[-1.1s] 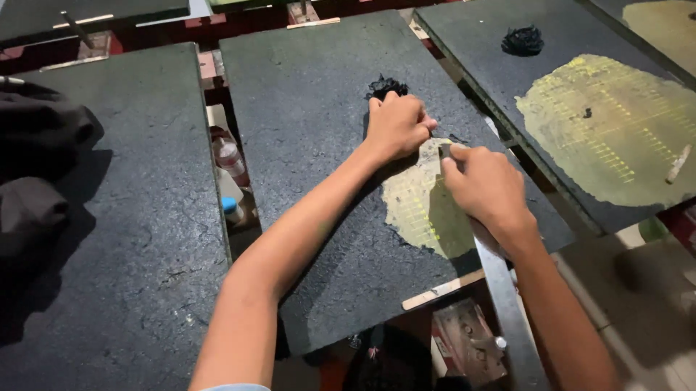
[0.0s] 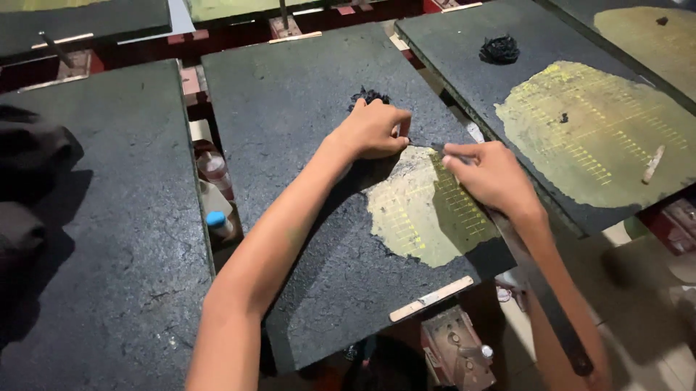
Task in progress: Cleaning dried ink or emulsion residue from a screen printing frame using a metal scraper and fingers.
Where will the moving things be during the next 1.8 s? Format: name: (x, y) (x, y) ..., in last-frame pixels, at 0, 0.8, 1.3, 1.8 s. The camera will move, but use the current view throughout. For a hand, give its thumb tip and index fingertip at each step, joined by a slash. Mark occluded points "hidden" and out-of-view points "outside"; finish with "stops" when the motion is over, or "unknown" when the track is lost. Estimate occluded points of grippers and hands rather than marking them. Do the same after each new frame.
long metal scraper blade: (521, 257) (505, 242) (436, 171) (412, 155)
right hand: (448, 162)/(440, 152) (424, 182)/(411, 164) (421, 171)/(417, 160) (422, 165)/(419, 162)

